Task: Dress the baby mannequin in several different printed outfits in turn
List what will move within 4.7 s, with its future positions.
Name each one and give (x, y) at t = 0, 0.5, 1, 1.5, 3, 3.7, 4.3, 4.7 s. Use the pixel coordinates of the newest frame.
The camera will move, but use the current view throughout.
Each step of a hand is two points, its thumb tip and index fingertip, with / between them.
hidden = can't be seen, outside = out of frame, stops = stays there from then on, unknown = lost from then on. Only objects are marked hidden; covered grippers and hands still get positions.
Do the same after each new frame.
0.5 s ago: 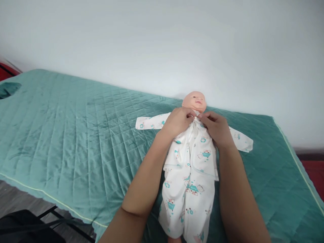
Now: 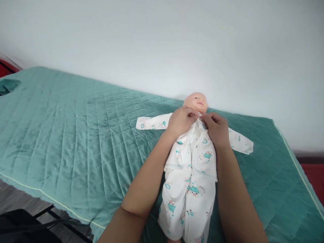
left hand: (196, 115)/(199, 118) (194, 114)/(195, 118) (194, 114)/(193, 118) (193, 113)/(193, 112) (201, 130)/(198, 131) (205, 133)/(198, 128) (201, 132)/(195, 129) (199, 132)/(196, 127)
right hand: (203, 114)/(203, 122) (203, 115)/(204, 122) (200, 117)/(202, 124) (200, 116)/(201, 125) (205, 133)/(203, 133) (196, 140)/(195, 131) (193, 140)/(196, 128) (203, 133)/(200, 131)

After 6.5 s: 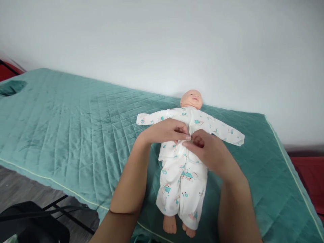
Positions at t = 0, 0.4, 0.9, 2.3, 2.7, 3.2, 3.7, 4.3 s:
left hand: (191, 138)/(185, 141) (189, 140)/(186, 141) (193, 139)/(189, 142) (190, 143)/(191, 137) (191, 141)/(192, 137) (188, 143)/(192, 137) (187, 139)/(187, 135) (188, 140)/(186, 135)
right hand: (185, 141)/(196, 145) (190, 144)/(192, 145) (198, 139)/(200, 140) (186, 146)/(187, 138) (191, 139)/(192, 138) (191, 140)/(190, 144) (189, 143)/(189, 144) (187, 142)/(190, 139)

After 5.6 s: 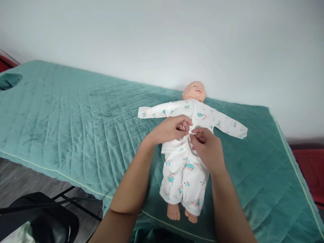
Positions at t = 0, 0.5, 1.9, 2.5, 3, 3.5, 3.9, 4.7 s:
white baby shirt with teal print: (191, 122) (191, 122) (191, 123) (191, 129) (191, 127) (194, 143) stops
left hand: (186, 135)/(192, 128) (188, 135)/(188, 134) (190, 134)/(188, 131) (162, 109)/(164, 107) (143, 122)/(142, 112) (170, 155)/(172, 142) (180, 152)/(184, 144) (184, 156)/(185, 152)
right hand: (191, 136)/(192, 134) (192, 136)/(192, 134) (191, 134)/(194, 134) (220, 124)/(221, 118) unknown

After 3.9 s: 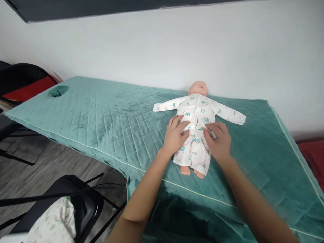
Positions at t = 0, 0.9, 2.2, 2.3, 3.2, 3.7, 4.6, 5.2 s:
left hand: (187, 130)/(190, 123) (190, 130)/(191, 128) (171, 131)/(171, 132) (171, 133)/(171, 130) (177, 164)/(180, 162) (167, 170)/(171, 166) (191, 170)/(192, 168) (185, 175)/(187, 169)
right hand: (205, 129)/(202, 127) (205, 129)/(199, 124) (215, 138)/(219, 144) (214, 140)/(218, 144) (187, 166)/(184, 165) (189, 175)/(184, 176) (209, 177)/(206, 174) (214, 180)/(212, 175)

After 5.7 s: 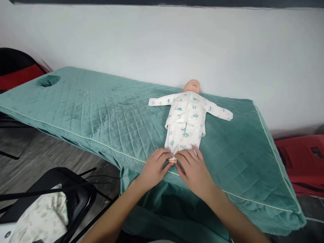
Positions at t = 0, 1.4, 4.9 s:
cream baby garment with green print: (43, 217) (43, 217) (195, 149)
left hand: (172, 162)/(173, 159) (178, 100)/(179, 104) (195, 163)/(189, 137)
right hand: (179, 164)/(175, 160) (201, 107)/(198, 105) (191, 154)/(205, 138)

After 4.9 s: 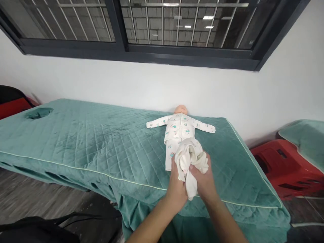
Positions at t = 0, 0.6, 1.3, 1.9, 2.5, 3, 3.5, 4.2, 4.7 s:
cream baby garment with green print: (191, 161) (212, 155) (229, 151) stops
left hand: (193, 172)/(185, 151) (173, 159)/(178, 157) (179, 115)/(181, 114) (179, 115)/(182, 114) (178, 116)/(181, 114) (178, 116)/(182, 114) stops

